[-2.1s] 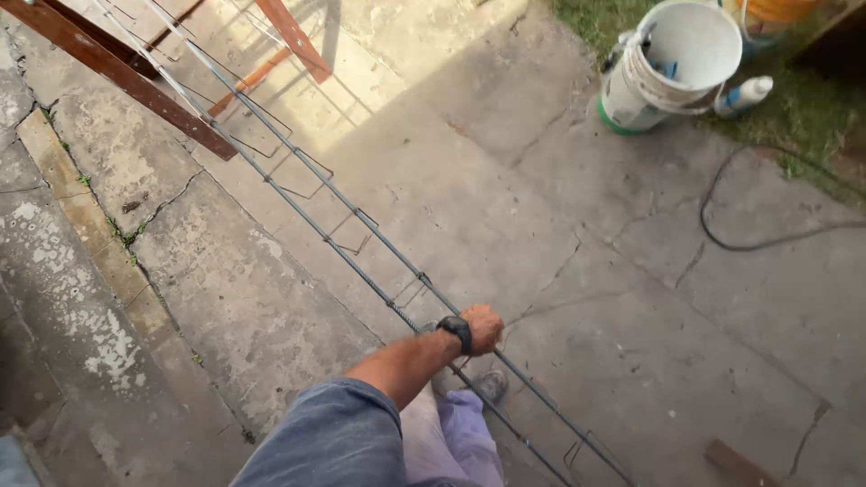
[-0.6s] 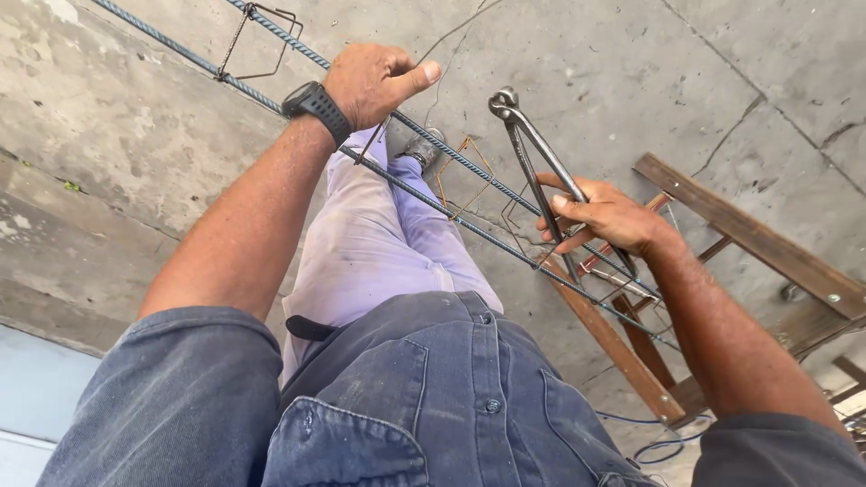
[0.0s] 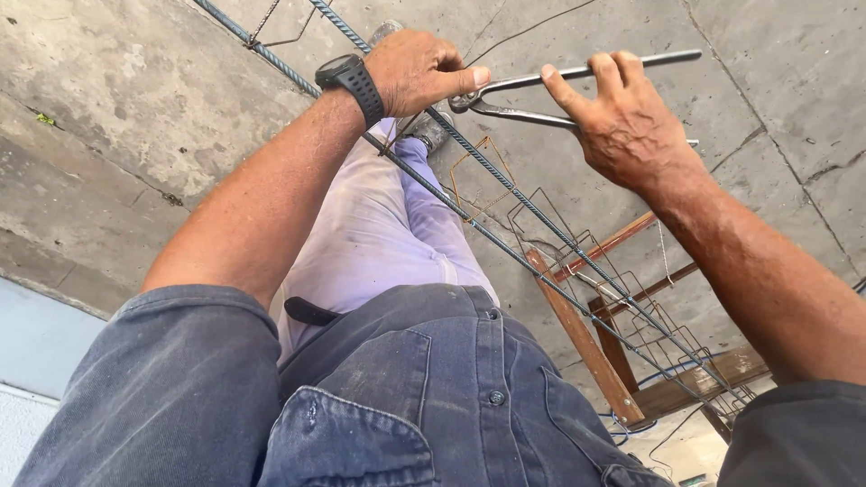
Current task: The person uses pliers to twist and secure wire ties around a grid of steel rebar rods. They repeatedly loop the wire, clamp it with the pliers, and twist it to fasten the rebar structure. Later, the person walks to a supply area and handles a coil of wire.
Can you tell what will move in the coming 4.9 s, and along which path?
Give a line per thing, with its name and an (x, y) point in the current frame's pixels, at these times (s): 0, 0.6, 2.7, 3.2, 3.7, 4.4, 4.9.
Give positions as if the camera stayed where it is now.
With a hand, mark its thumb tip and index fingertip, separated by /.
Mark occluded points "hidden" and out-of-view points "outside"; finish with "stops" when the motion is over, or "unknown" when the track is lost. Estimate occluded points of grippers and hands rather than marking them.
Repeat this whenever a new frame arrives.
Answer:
long steel pliers (end nippers): (568, 97) (552, 75) (564, 51) (599, 19) (580, 66) (587, 130) (582, 199)
left hand: (490, 77)/(457, 92) (494, 79)/(455, 95) (544, 92)/(535, 75) (592, 55)/(583, 53) (583, 112)/(562, 63) (568, 171)/(588, 92) (626, 220)/(618, 212)
right hand: (594, 110)/(550, 73) (561, 66)/(552, 29) (638, 31)/(640, 38) (637, 18)/outside (615, 54)/(609, 62) (606, 172)/(639, 173) (579, 259)/(550, 275)

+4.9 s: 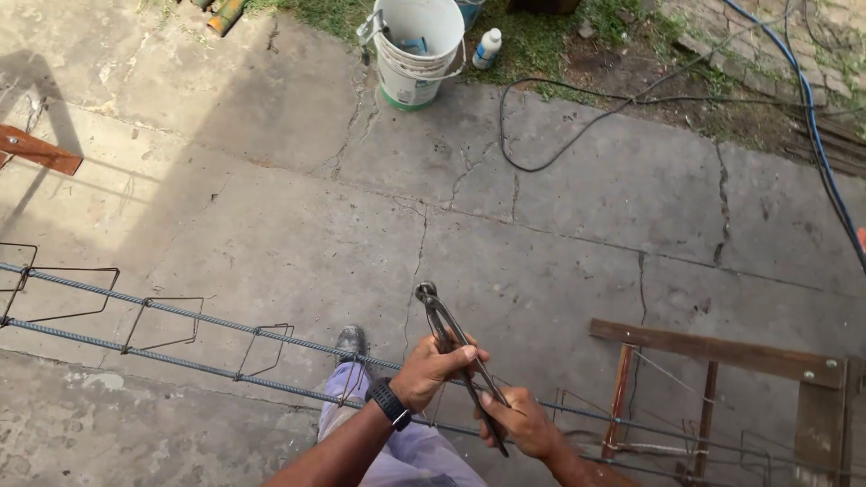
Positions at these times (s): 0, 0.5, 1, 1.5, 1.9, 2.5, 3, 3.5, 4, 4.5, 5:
long steel pliers (end nippers): (460, 354) (541, 403) (655, 458) (650, 449) (646, 457) stops
thin tie wire: hidden (511, 421) (389, 412) (451, 462) outside (506, 485) (418, 452) (421, 403) (432, 420) (435, 414) (441, 419)
left hand: (474, 349)/(474, 348) (536, 421)/(543, 419) (381, 430)/(379, 450) (433, 484)/outside outside outside (408, 477)/(411, 483) (383, 477)/(389, 476) (416, 440)/(421, 431) (429, 434)/(435, 420) (440, 430)/(446, 417)
right hand: (482, 393)/(478, 421) (550, 473)/(534, 445) outside outside (526, 466)/(513, 466) (536, 446)/(534, 451) (475, 415)/(472, 408) (449, 399)/(453, 406) stops

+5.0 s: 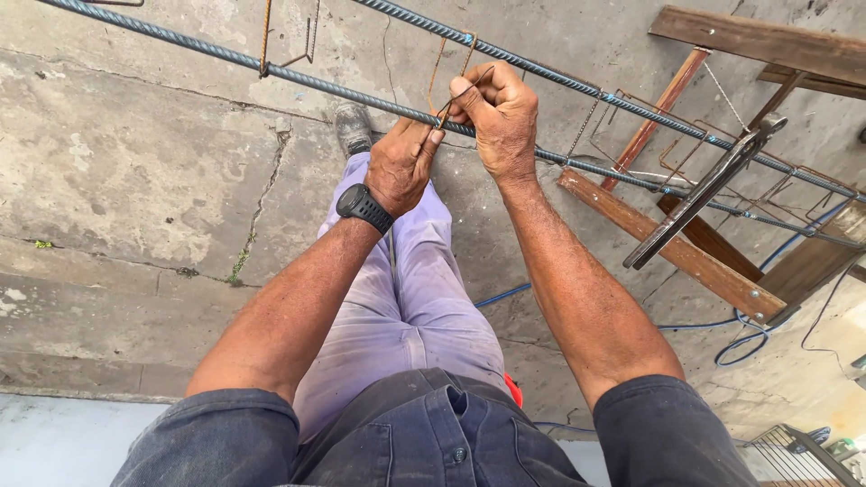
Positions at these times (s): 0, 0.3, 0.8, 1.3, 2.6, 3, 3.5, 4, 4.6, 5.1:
thin tie wire: (441, 114) (440, 125) (438, 129) (439, 125) (437, 121) (443, 111) (438, 121) (427, 131) (422, 141) hidden
left hand: (438, 132)/(448, 113) (438, 132)/(441, 111) (438, 140)/(435, 123) (433, 126)/(437, 109) (439, 122)/(428, 104) (441, 121)/(428, 102) (438, 123)/(427, 107) (441, 130)/(429, 113) (428, 151)/(409, 121) (432, 145)/(427, 143)
right hand: (455, 81)/(462, 88) (439, 121)/(450, 117) (425, 151)/(449, 144) (417, 153)/(454, 120) (437, 100)/(441, 114) (456, 87)/(455, 90) (441, 111)/(452, 116) (430, 120)/(439, 124) stops

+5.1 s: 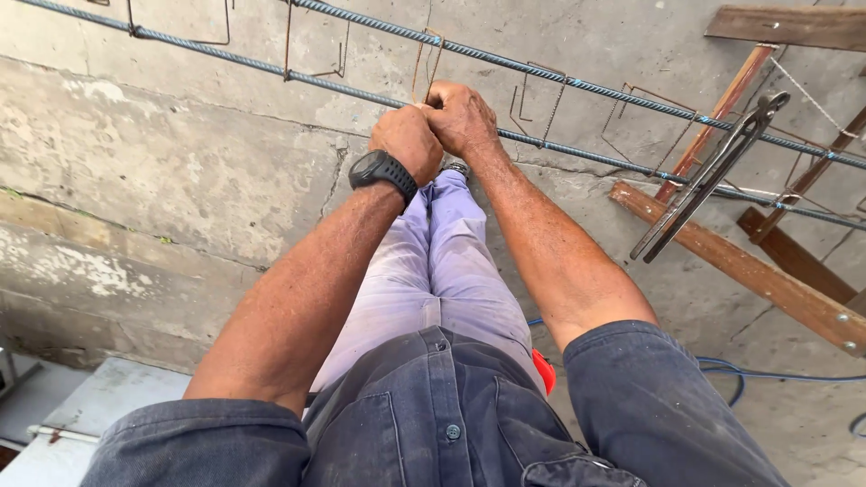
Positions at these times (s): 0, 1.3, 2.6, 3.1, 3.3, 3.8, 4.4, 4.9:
long steel pliers (end nippers): (712, 176) (712, 176) (420, 220) (417, 213) (420, 209) (415, 198) (411, 190) (405, 189)
thin tie wire: hidden (419, 123) (389, 172) (385, 175) (385, 176) (381, 174) (420, 147) (427, 140)
left hand: (421, 138)/(421, 137) (411, 136)/(422, 121) (415, 139)/(424, 131) (413, 141)/(423, 131) (415, 141)/(422, 133) (415, 138)/(415, 136) (432, 93)/(432, 138) (422, 114)/(426, 104)
right hand: (419, 110)/(429, 117) (425, 108)/(438, 94) (417, 263)/(420, 243) (413, 261)/(414, 233) (415, 255)/(414, 228) (413, 246)/(414, 217) (385, 228)/(394, 238) (387, 212)/(395, 228)

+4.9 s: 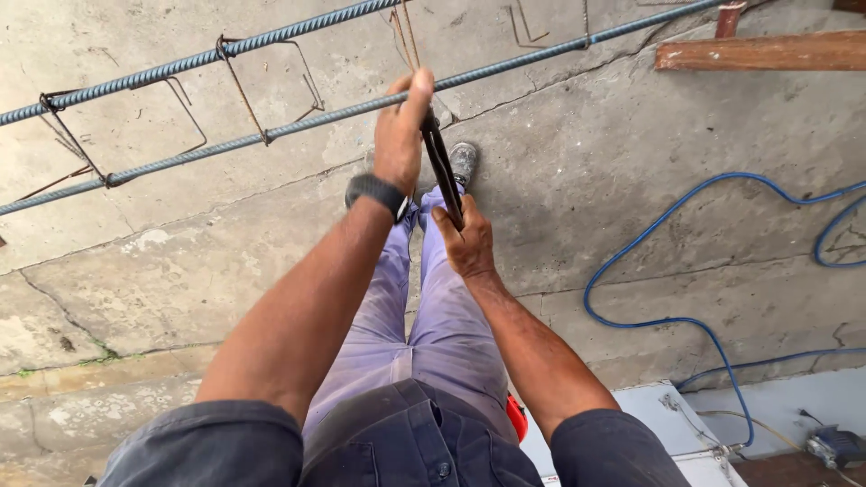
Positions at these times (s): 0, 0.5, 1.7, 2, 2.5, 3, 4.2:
long steel pliers (end nippers): (442, 176) (440, 187) (426, 187) (423, 176) (437, 178) (489, 231) outside
thin tie wire: (441, 108) hidden hidden hidden hidden hidden (448, 140)
left hand: (422, 78)/(418, 71) (464, 133)/(456, 170) (465, 182)/(439, 185) (464, 170)/(442, 174) (475, 174)/(458, 168) (485, 162)/(490, 215) (455, 141)/(441, 175)
right hand: (436, 210)/(453, 221) (422, 265)/(431, 244) (402, 260)/(419, 271) (426, 255)/(430, 255) (434, 241)/(444, 250) (471, 318)/(475, 285) (807, 25)/(817, 48)

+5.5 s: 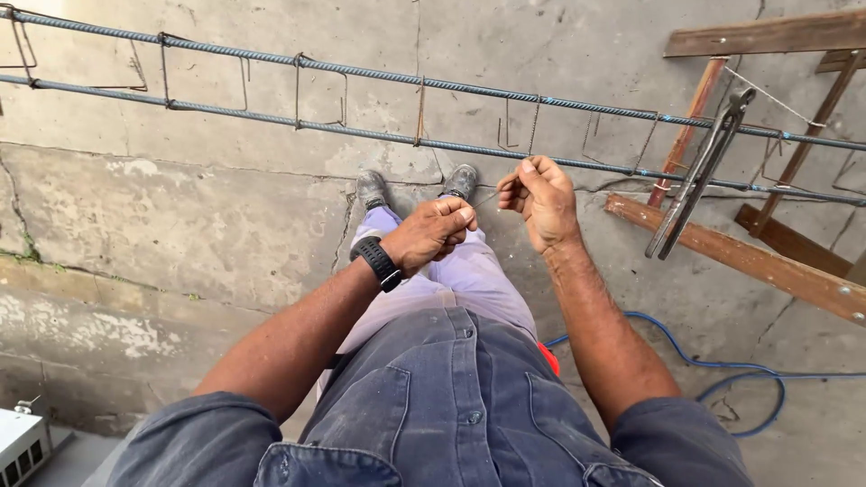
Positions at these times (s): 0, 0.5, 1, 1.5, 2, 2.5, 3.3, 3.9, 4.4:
thin tie wire: (482, 202) (448, 170) (411, 114) (418, 81) (422, 79) (418, 90) (424, 99) (425, 96) (421, 92)
left hand: (473, 210)/(474, 225) (452, 203)/(459, 215) (374, 145)/(387, 138) (411, 103)/(409, 116) (420, 107)/(414, 116) (419, 106)/(415, 116) (419, 114)/(417, 114) (419, 105)/(420, 108) (419, 102)/(420, 106)
right hand: (525, 160)/(520, 170) (498, 139)/(493, 155) (431, 64)/(459, 87) (412, 70)/(426, 85) (431, 50)/(428, 57) (429, 89)/(429, 79) (427, 113)/(451, 92) (432, 98)/(447, 94) (417, 75)/(428, 75)

